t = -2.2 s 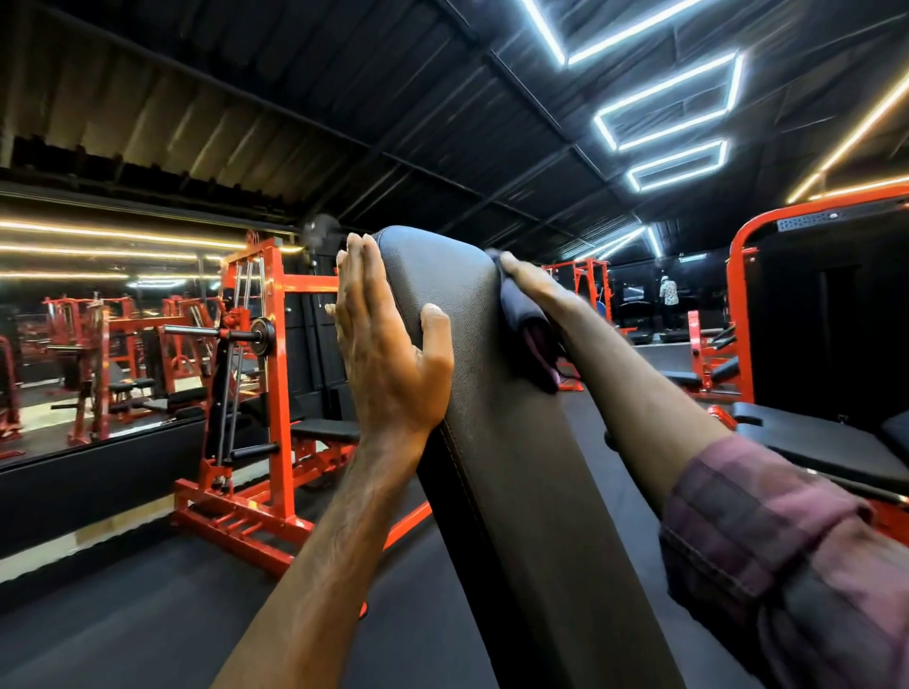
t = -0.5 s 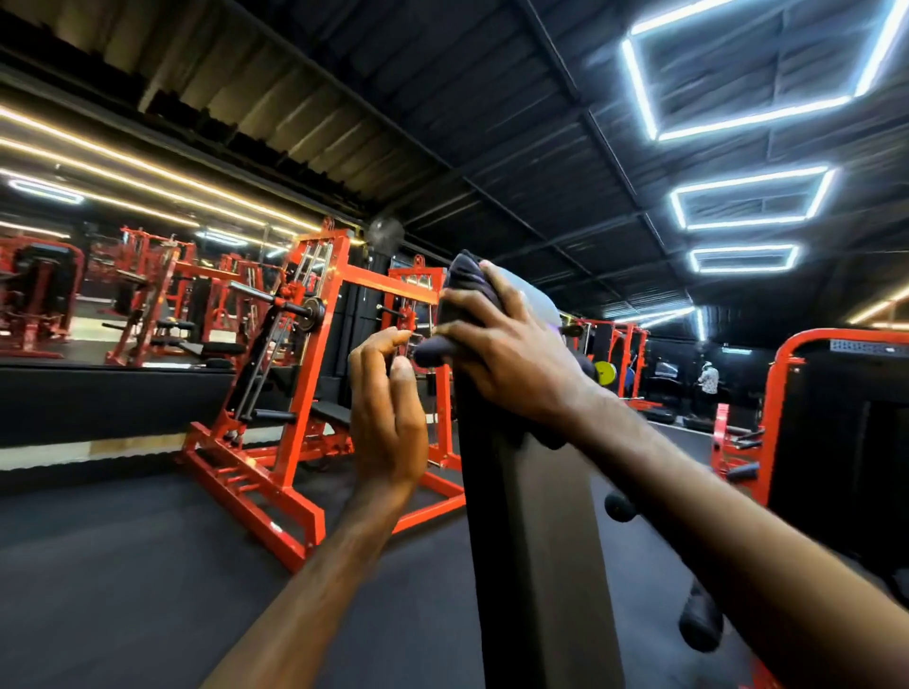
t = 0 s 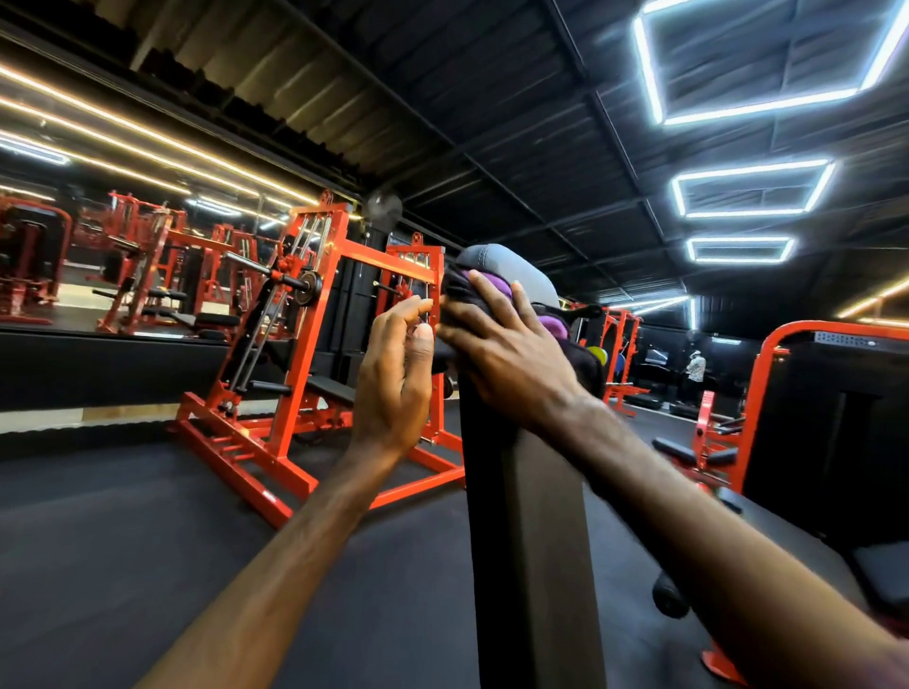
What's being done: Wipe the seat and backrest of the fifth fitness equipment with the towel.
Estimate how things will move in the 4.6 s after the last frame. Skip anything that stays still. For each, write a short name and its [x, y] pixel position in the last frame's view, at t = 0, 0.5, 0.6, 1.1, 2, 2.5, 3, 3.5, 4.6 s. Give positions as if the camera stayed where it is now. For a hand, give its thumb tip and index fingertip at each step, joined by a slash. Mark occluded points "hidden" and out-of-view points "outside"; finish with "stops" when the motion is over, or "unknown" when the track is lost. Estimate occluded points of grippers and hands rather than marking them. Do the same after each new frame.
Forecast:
dark navy and purple towel: [514, 324] [525, 444] [531, 458] [541, 534] outside outside outside outside outside
left hand: [421, 327]/[429, 301] [454, 343]/[459, 309] [473, 346]/[470, 309] [504, 380]/[478, 326] [514, 487]/[483, 434] [528, 578]/[507, 513] [533, 633]/[553, 580] [530, 642]/[572, 613] [532, 652]/[559, 607]
right hand: [462, 358]/[447, 324] [469, 483]/[451, 458] [471, 489]/[452, 463] [487, 564]/[467, 532] outside outside outside outside outside

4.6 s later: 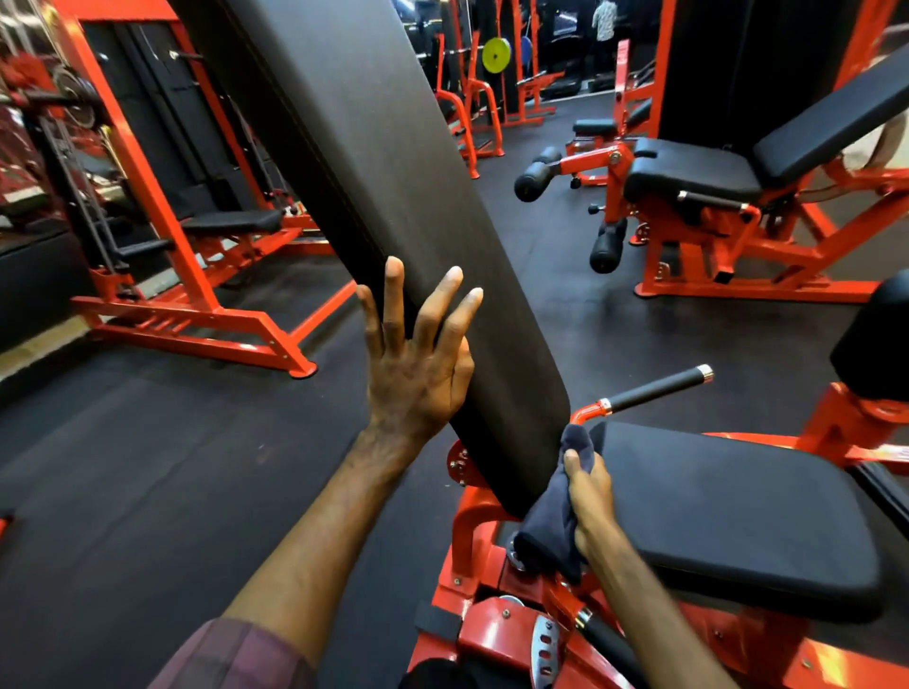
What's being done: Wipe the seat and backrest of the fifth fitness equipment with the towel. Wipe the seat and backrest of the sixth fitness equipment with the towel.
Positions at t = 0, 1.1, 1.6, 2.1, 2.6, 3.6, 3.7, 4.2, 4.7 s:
dark navy and purple towel: [557, 511] [383, 425] outside outside outside outside outside outside outside
left hand: [451, 336]/[464, 291] outside/[64, 220] outside outside outside outside outside outside outside
right hand: [566, 456]/[565, 450] [272, 326]/[251, 306] outside outside outside outside outside outside outside

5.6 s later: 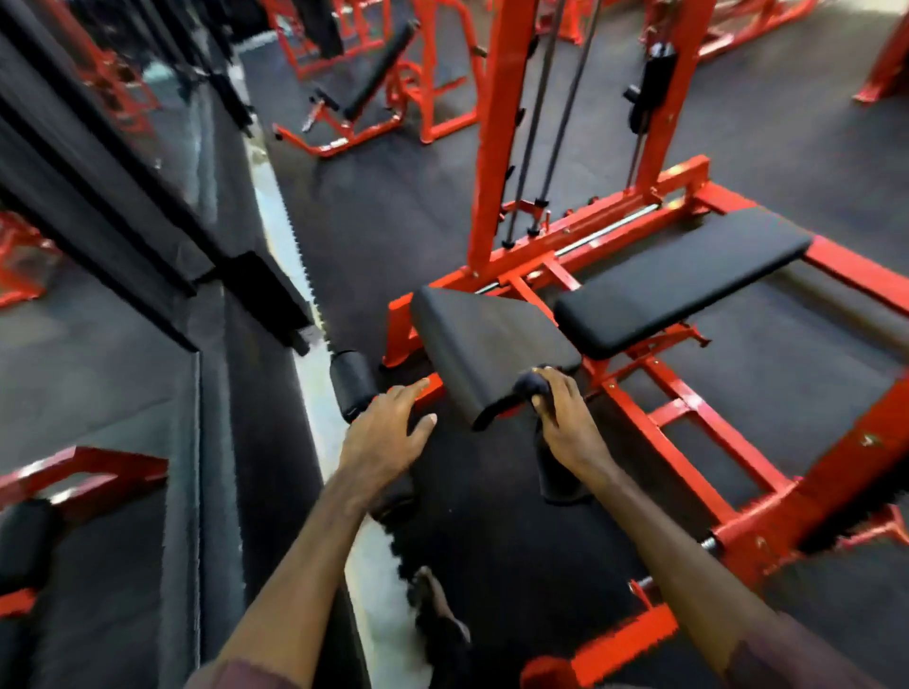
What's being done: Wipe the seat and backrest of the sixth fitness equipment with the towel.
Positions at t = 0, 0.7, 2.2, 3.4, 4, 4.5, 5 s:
dark navy and purple towel: [551, 443] [494, 373] [513, 351] [527, 355] [551, 356] [549, 344] [532, 335]
left hand: [433, 412]/[426, 374] [436, 347]/[432, 326] [459, 327]/[433, 318] stops
right hand: [538, 399]/[540, 372] [453, 365]/[465, 341] [493, 345]/[509, 334] [520, 352]/[531, 339] [545, 339]/[560, 335] [537, 329]/[548, 321] [523, 324]/[531, 313]

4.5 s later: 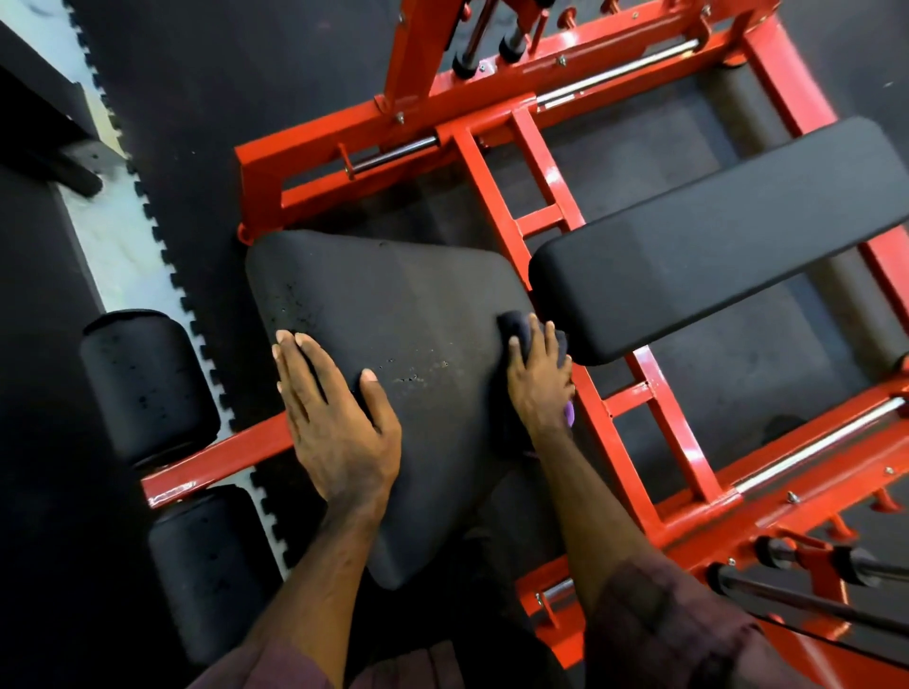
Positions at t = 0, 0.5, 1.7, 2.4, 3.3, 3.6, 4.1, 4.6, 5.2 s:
dark navy and purple towel: [525, 372] [503, 363] [472, 280] [483, 297] [445, 321] [455, 356] [396, 354] [381, 405] [341, 388]
left hand: [360, 374]/[296, 342] [357, 373]/[296, 343] [359, 374]/[296, 343] [360, 372]/[297, 341] [361, 371]/[295, 339] [352, 396]/[273, 394] [300, 431]/[307, 417] [298, 435]/[311, 413] [327, 495]/[335, 469]
right hand: [510, 344]/[530, 319] [490, 339]/[504, 305] [449, 251]/[460, 228] [457, 267]/[472, 243] [407, 299]/[424, 263] [417, 329]/[430, 291] [352, 335]/[366, 288] [352, 410]/[334, 355] [294, 441]/[284, 406]

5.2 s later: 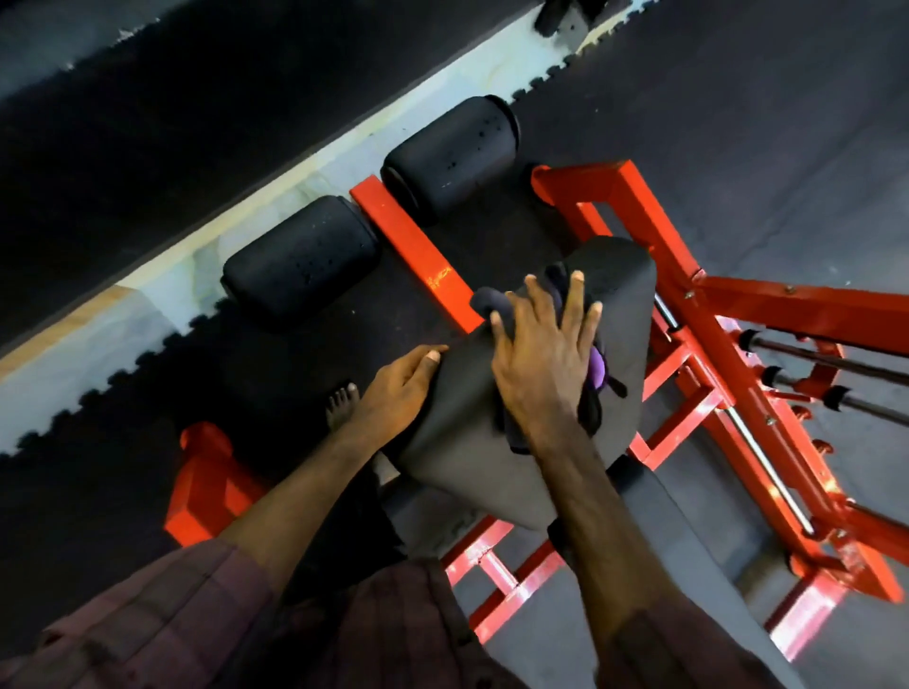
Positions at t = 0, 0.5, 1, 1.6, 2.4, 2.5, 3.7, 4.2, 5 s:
dark navy and purple towel: [547, 355] [515, 370] [552, 349] [568, 320] [603, 279] [602, 292] [645, 288] [647, 292] [639, 362]
left hand: [429, 358]/[445, 355] [398, 386]/[413, 388] [438, 366]/[444, 360] [465, 347]/[466, 339] [515, 321]/[501, 309] [516, 321]/[502, 307] [548, 305]/[534, 283] [579, 290]/[546, 268] [636, 270]/[647, 237]
right hand: [492, 327]/[508, 305] [427, 387]/[434, 365] [509, 317]/[517, 298] [505, 314]/[512, 296] [536, 268]/[547, 259] [555, 288]/[559, 262] [640, 272]/[657, 244] [656, 244]/[631, 260] [668, 319]/[645, 323]

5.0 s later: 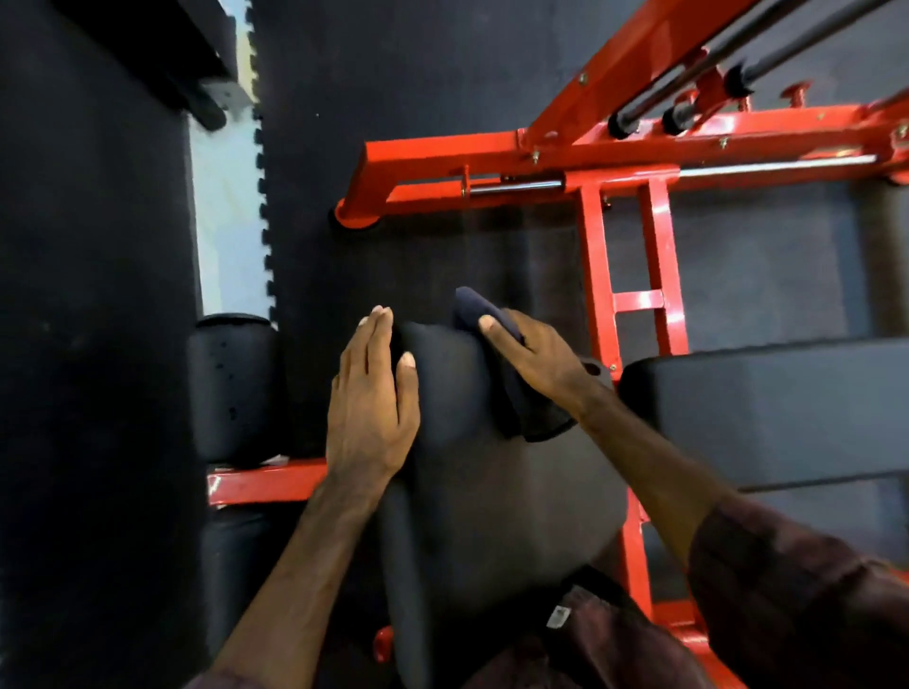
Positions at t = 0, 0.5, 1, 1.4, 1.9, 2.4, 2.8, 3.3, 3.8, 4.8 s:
dark navy and purple towel: [514, 369] [544, 378] [561, 382] [599, 397] [608, 431] [620, 489] [613, 509] [579, 569] [568, 576] [487, 653]
left hand: [404, 356]/[384, 312] [482, 345]/[474, 326] [521, 356]/[501, 334] [533, 360]/[514, 340] [534, 361]/[520, 334] [539, 394]/[539, 346] [543, 398]/[542, 346] [543, 409]/[543, 354] [496, 470]/[505, 423] [416, 591]/[432, 522]
right hand: [489, 319]/[486, 326] [521, 323]/[519, 335] [550, 337]/[554, 347] [603, 372]/[606, 360] [615, 409]/[618, 393] [626, 474]/[629, 457] [621, 502]/[628, 488] [602, 554]/[610, 542] [601, 564]/[603, 554] [506, 654]/[513, 631]

